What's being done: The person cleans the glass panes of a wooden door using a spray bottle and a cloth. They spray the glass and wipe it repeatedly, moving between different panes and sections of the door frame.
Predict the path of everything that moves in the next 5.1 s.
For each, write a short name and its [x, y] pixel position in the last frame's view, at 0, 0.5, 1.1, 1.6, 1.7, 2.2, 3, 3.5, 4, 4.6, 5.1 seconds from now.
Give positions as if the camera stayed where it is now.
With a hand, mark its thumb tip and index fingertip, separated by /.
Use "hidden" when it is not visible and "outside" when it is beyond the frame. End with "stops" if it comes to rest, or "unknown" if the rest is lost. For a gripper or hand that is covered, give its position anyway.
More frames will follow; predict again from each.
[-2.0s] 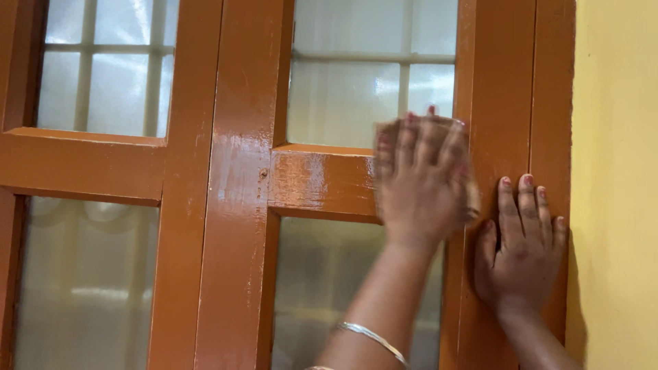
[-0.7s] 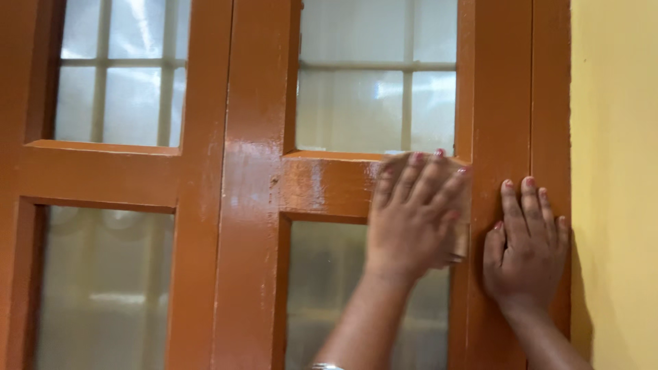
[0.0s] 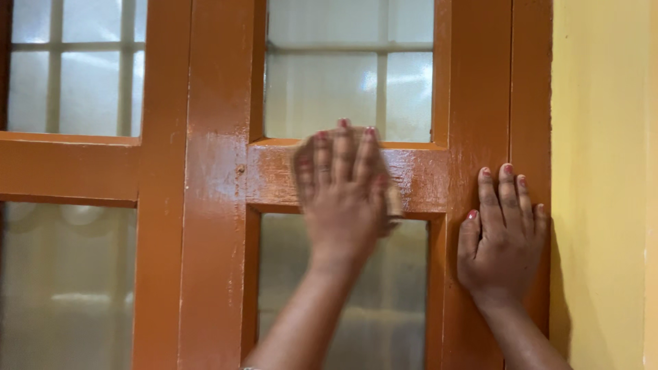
tan cleaning cloth: [345, 180] [370, 189] [328, 183] [409, 197] [370, 198] [256, 186] [343, 200] [275, 201] [415, 199] [238, 203] [411, 170]
left hand: [377, 177]/[364, 137] [406, 187]/[410, 144] [362, 175]/[349, 135] [442, 199]/[447, 156] [404, 199]/[409, 156] [291, 181]/[276, 139] [379, 200]/[380, 157] [307, 198]/[294, 154] [449, 203]/[454, 155] [269, 198]/[257, 157] [450, 166]/[445, 127]
right hand: [475, 216]/[486, 173] [480, 219]/[489, 176] [476, 216]/[486, 174] [487, 219]/[496, 180] stops

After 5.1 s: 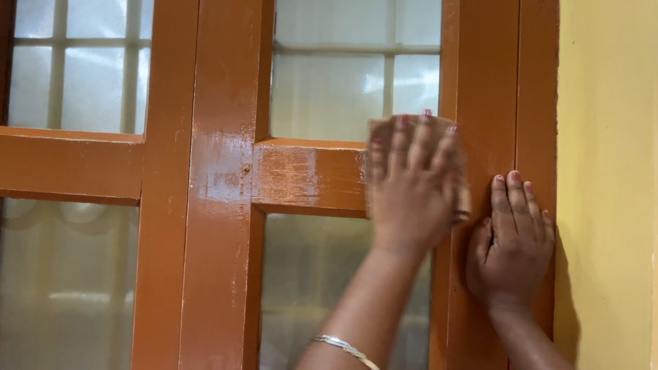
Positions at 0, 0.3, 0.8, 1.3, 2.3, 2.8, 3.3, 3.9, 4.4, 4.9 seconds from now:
tan cleaning cloth: [416, 168] [427, 218] [302, 293] [400, 281] [347, 271] [293, 358] [321, 269] [386, 338] [331, 271] [295, 341]
left hand: [456, 163]/[451, 124] [461, 229]/[469, 181] [327, 297]/[326, 252] [424, 289]/[426, 249] [375, 270]/[377, 231] [320, 358]/[310, 316] [348, 266]/[327, 230] [420, 344]/[421, 316] [353, 269]/[361, 230] [323, 342]/[319, 300]
right hand: [488, 219]/[501, 179] [491, 222]/[500, 181] [489, 225]/[500, 182] [485, 226]/[501, 184] [467, 254]/[484, 210] [469, 255]/[483, 212] [465, 256]/[481, 213] [469, 256]/[483, 214] [473, 259]/[483, 218] [470, 262]/[482, 221]

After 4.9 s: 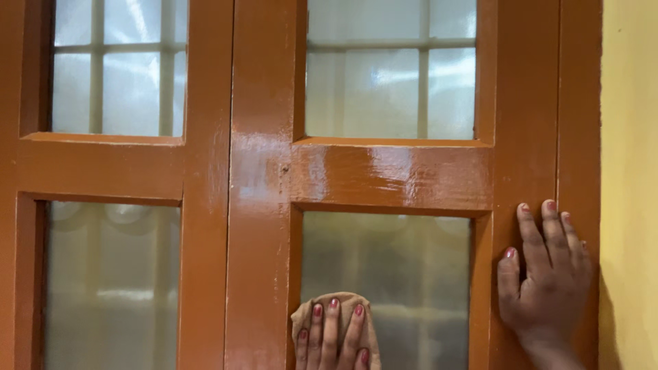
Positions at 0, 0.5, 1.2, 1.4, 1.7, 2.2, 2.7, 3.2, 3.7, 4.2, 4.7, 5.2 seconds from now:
tan cleaning cloth: [335, 334] [435, 283] [369, 266] [412, 289] [386, 366] [409, 271] [351, 348] [425, 314] [342, 347] [420, 314] [337, 338] [422, 327]
left hand: [362, 334]/[357, 294] [461, 284]/[450, 244] [402, 263]/[382, 223] [447, 293]/[438, 252] outside/[423, 340] [442, 269]/[430, 229] outside/[390, 329] [462, 318]/[459, 277] [375, 368]/[379, 328] [450, 315]/[448, 273] [367, 338]/[370, 299] [451, 331]/[451, 289]
right hand: [512, 254]/[524, 213] [509, 251]/[523, 209] [503, 273]/[534, 229] [503, 274]/[533, 231] [500, 281]/[533, 237] [493, 301]/[514, 257] [492, 304]/[513, 259] stops

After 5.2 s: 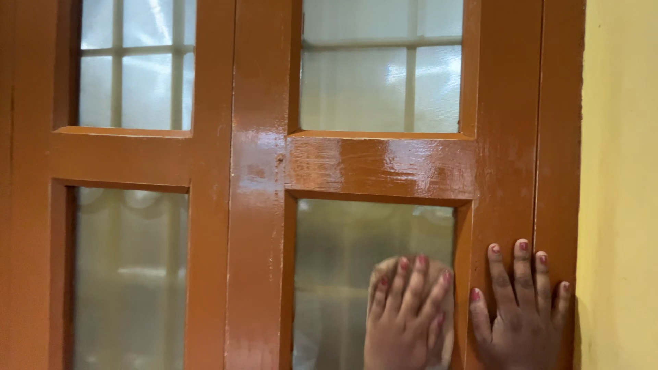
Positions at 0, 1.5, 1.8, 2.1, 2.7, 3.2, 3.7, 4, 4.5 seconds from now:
tan cleaning cloth: [411, 310] [415, 278] [405, 256] [330, 251] [328, 316] [372, 256] [411, 310] [391, 277] [342, 251]
left hand: [439, 315]/[440, 276] [443, 278]/[447, 241] [432, 252]/[433, 213] [354, 241]/[351, 206] [348, 319]/[347, 286] [402, 253]/[392, 221] [442, 319]/[446, 288] [422, 290]/[430, 260] [371, 248]/[357, 214]

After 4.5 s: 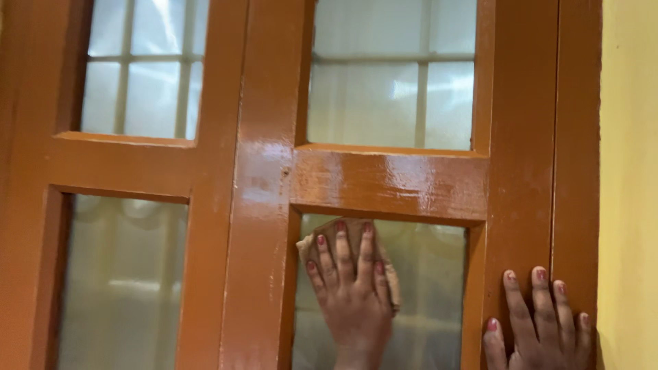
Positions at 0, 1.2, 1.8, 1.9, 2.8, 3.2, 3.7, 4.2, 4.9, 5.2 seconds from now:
tan cleaning cloth: [350, 267] [412, 349] [384, 276] [405, 301] [410, 306] outside [401, 288] [347, 367] [414, 343] [343, 338]
left hand: [380, 265]/[367, 229] [447, 361]/[452, 328] [416, 265]/[411, 232] [438, 300]/[434, 262] [446, 304]/[437, 263] outside/[412, 358] [433, 280]/[419, 245] outside/[385, 348] [447, 346]/[458, 308] [374, 333]/[379, 296]

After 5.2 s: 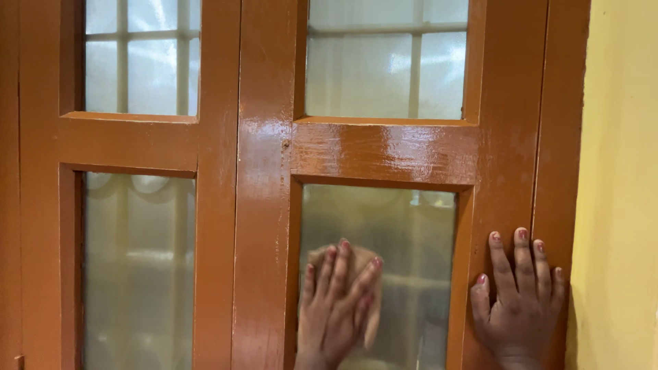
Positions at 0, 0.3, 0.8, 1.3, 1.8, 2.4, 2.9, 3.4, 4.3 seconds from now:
tan cleaning cloth: [341, 296] [376, 236] [351, 292] [411, 240] [336, 276] [418, 261] [343, 239] [397, 244] [407, 273]
left hand: [370, 291]/[374, 258] [406, 227]/[394, 194] [379, 292]/[389, 259] [437, 233]/[429, 199] [361, 272]/[361, 238] [443, 264]/[444, 224] [367, 236]/[355, 201] [420, 244]/[424, 207] [428, 273]/[432, 236]

